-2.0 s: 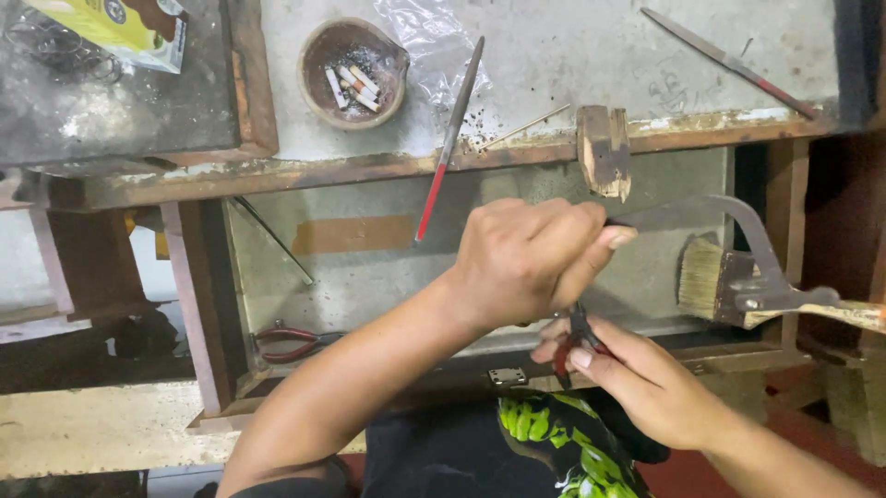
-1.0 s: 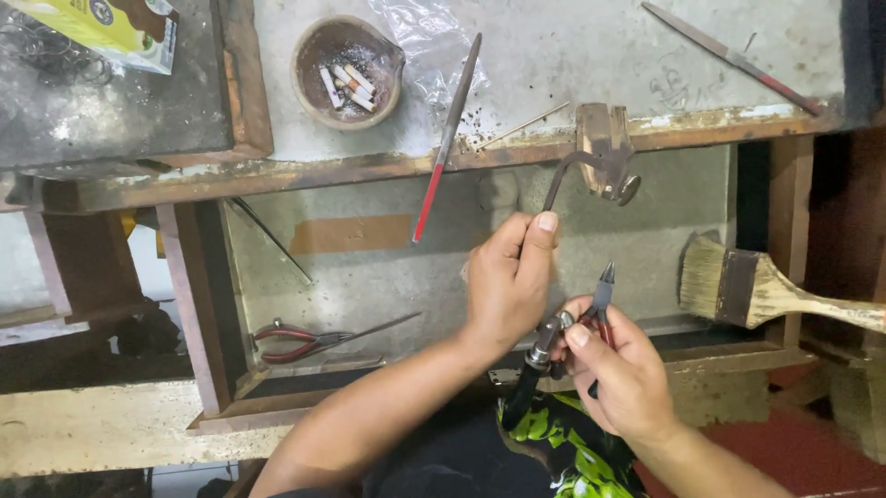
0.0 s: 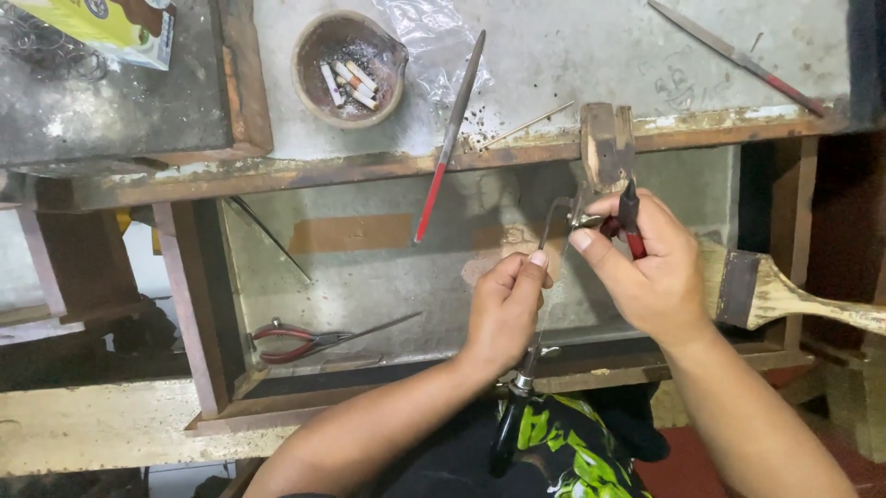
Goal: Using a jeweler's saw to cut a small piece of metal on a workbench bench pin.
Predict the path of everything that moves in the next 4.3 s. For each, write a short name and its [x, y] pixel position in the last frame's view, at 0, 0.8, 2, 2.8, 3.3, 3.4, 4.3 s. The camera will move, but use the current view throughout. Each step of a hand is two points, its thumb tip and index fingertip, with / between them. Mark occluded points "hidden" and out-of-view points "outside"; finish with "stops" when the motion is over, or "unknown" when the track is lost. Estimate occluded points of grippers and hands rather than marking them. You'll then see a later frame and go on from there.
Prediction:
jeweler's saw with black handle: [537, 284] [500, 273] [486, 242] [484, 189] stops
red-handled pliers with black tips: [629, 219] [693, 89] stops
thin saw blade: hidden hidden [508, 234] [542, 269] [571, 301] [579, 304] [601, 322]
left hand: [538, 255]/[549, 285] [492, 234]/[503, 260] [507, 285]/[496, 299] [519, 280]/[524, 274] [557, 263]/[556, 281] [569, 267]/[567, 288] [594, 277]/[589, 297]
right hand: [581, 228]/[591, 209] [687, 99]/[695, 83] [539, 300]/[527, 278] [564, 295]/[564, 302] [590, 313]/[567, 333] [593, 309]/[579, 340] [605, 322]/[595, 351]

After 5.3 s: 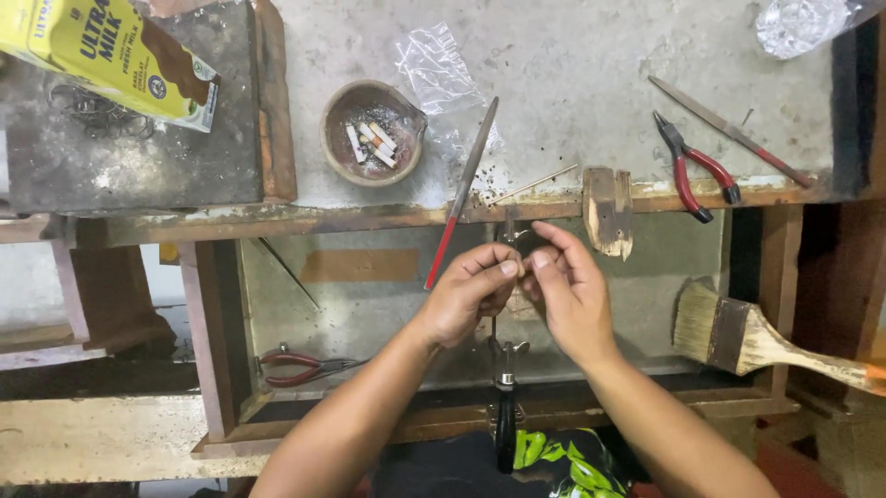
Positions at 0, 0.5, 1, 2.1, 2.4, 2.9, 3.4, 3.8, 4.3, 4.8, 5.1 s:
jeweler's saw with black handle: [497, 324] [496, 322] [496, 322] [495, 321] [495, 320] [497, 322] [500, 322] [513, 333] [513, 341] stops
red-handled pliers with black tips: [691, 162] [691, 162] [691, 162] [691, 162] [691, 162] [691, 162] [708, 164] [577, 302] [574, 305] [581, 308] [587, 312]
left hand: [514, 264]/[519, 267] [509, 256]/[515, 259] [508, 255]/[516, 258] [507, 253]/[512, 253] [507, 253]/[513, 253] [489, 248]/[493, 259] [495, 260]/[511, 274] [504, 270]/[520, 286] [504, 274]/[523, 286] [515, 282]/[527, 294] [514, 286]/[524, 298]
right hand: [541, 257]/[538, 226] [534, 241]/[527, 224] [536, 237]/[534, 222] [523, 247]/[522, 225] [520, 248]/[520, 226] [676, 204]/[697, 172] [706, 186]/[717, 154] [579, 317]/[560, 280] [576, 327]/[561, 283] [577, 329]/[568, 286] [587, 327]/[567, 320]

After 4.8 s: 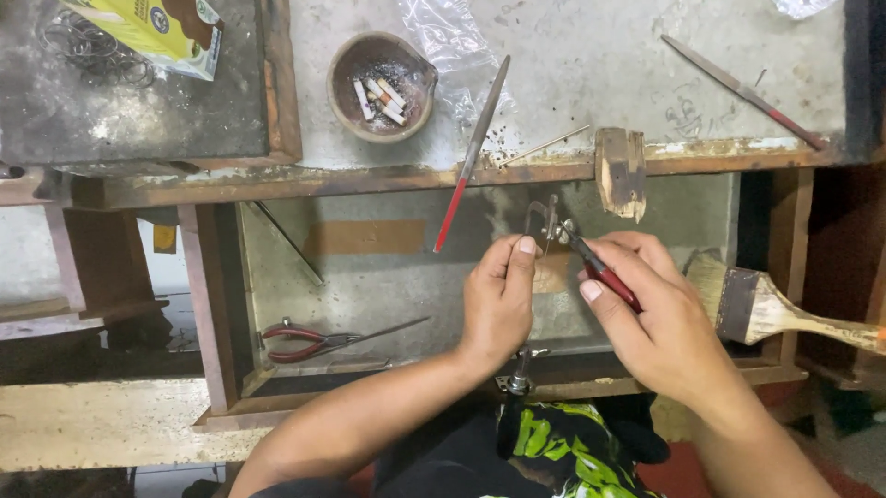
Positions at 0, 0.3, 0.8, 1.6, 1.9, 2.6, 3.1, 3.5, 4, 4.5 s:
jeweler's saw with black handle: [527, 304] [529, 304] [532, 309] [509, 298] [504, 289] [498, 279] [496, 277] [496, 285] [492, 286] [499, 285]
red-handled pliers with black tips: [597, 266] [602, 271] [615, 277] [599, 277] [582, 289] [557, 306] [556, 309] [555, 306] stops
thin saw blade: hidden hidden [559, 282] hidden hidden [512, 254] stops
left hand: [527, 244]/[538, 259] [525, 248]/[535, 262] [529, 254]/[528, 282] [500, 238]/[515, 251] [495, 228]/[509, 244] [507, 308]/[508, 311] [506, 297]/[507, 308] [521, 367]/[505, 378] [514, 347]/[521, 369] [519, 345]/[526, 368]
right hand: [592, 286]/[582, 246] [602, 286]/[580, 282] [618, 287]/[592, 301] [608, 300]/[576, 272] [562, 317]/[557, 296] [534, 318]/[532, 311] [532, 318]/[528, 306] stops

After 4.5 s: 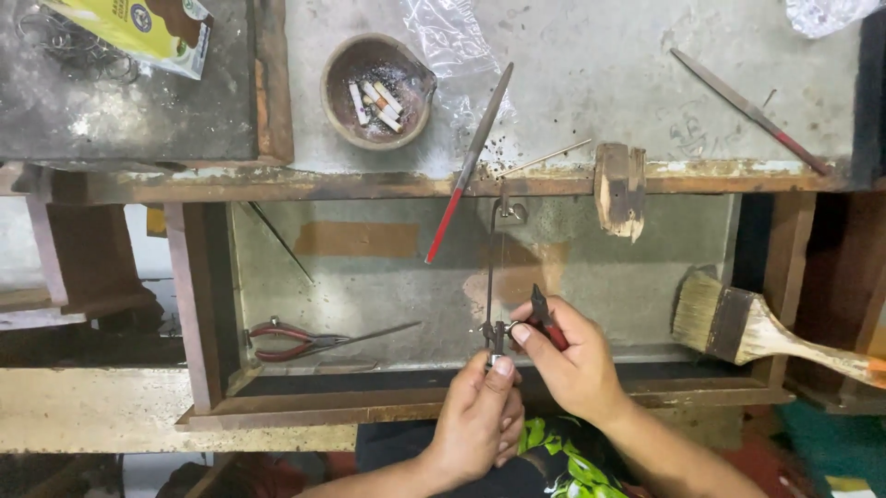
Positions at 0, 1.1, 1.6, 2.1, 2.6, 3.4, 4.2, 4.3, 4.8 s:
red-handled pliers with black tips: [544, 318] [531, 314] [536, 338] [557, 336] [544, 329] [542, 327] [541, 332] [544, 332] [560, 328]
right hand: [519, 331]/[516, 317] [517, 325]/[515, 342] [529, 332]/[518, 320] [547, 337]/[545, 318] [549, 330]/[530, 310] [534, 343]/[560, 348] [533, 343]/[569, 358] [533, 344]/[572, 358] [555, 341]/[587, 356]

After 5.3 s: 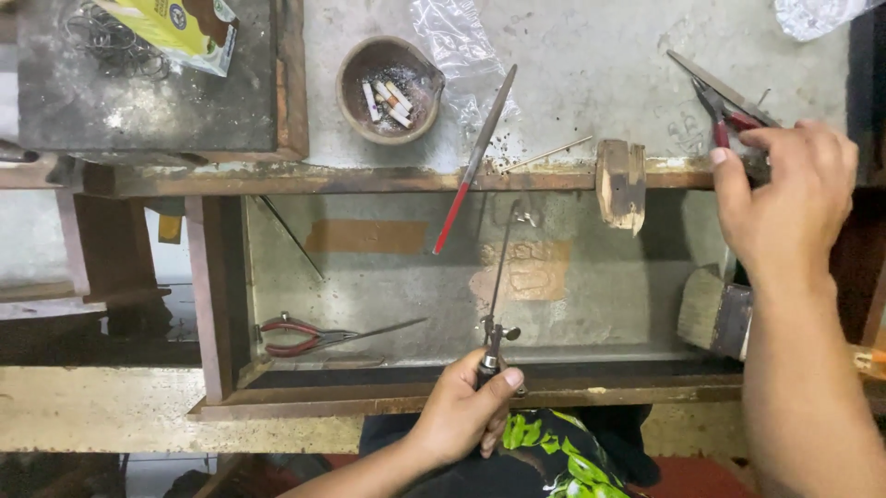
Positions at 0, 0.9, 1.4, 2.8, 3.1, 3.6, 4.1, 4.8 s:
jeweler's saw with black handle: [494, 297] [649, 291] [556, 295] [696, 359] [701, 303] [682, 289] [642, 291] [636, 294]
thin saw blade: hidden [579, 269] hidden hidden hidden [643, 251] [610, 267] [603, 272]
small thin metal rod: [548, 154] [548, 154] [548, 154] [548, 154] [574, 180] [623, 228] [627, 217] [626, 213]
left hand: [519, 373]/[505, 385] [560, 314]/[556, 256] [595, 304]/[572, 244] [552, 271]/[545, 260] [549, 152]/[558, 151] [598, 233]/[597, 235] [616, 219]/[590, 230] [615, 215]/[592, 226]
right hand: [724, 160]/[746, 150] [583, 358]/[598, 346] [599, 345]/[612, 318] [642, 413]/[633, 395] [644, 378]/[649, 338] [630, 364]/[642, 321] [612, 362]/[617, 324] [606, 366]/[611, 328]

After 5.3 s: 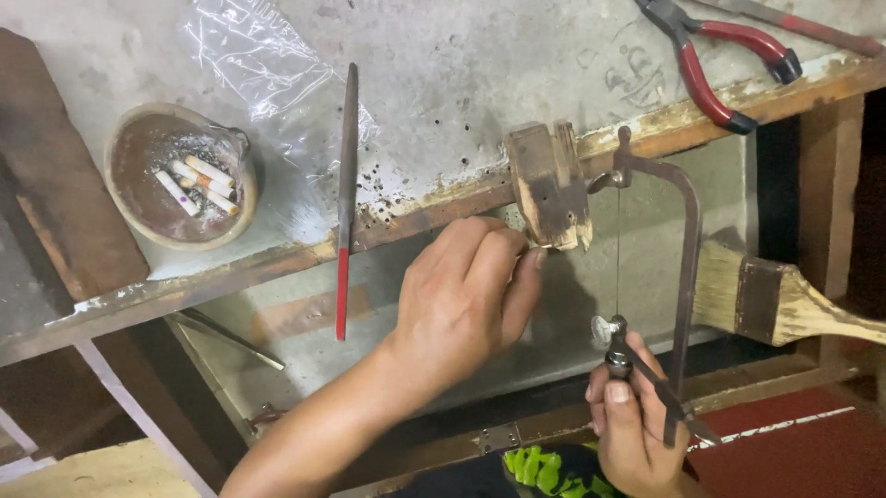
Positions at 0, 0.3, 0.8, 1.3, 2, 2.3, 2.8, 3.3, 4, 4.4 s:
jeweler's saw with black handle: [685, 284] [665, 289] [621, 298] [614, 298] [614, 297] [614, 297] [773, 289] [667, 269] [659, 256] [634, 264]
thin saw blade: [617, 253] [603, 257] [575, 271] [570, 269] [570, 271] [570, 271] hidden hidden hidden hidden
small thin metal rod: [545, 248] [557, 246] [561, 245] [560, 245] [557, 246] [557, 248] [542, 264] [420, 409] hidden hidden
left hand: [534, 250]/[514, 255] [548, 250]/[519, 269] [541, 245]/[520, 281] [555, 248]/[515, 279] [553, 248]/[512, 283] [553, 249]/[512, 283] [538, 271]/[516, 274] [422, 416]/[421, 411] [388, 438]/[386, 435] [386, 441]/[382, 437]
right hand: [618, 394]/[634, 341] [611, 393]/[623, 341] [597, 393]/[597, 340] [590, 390]/[591, 339] [587, 388]/[590, 334] [586, 388]/[589, 333] [665, 391]/[657, 340] [754, 272]/[694, 227] [749, 240]/[684, 207] [719, 245]/[667, 217]

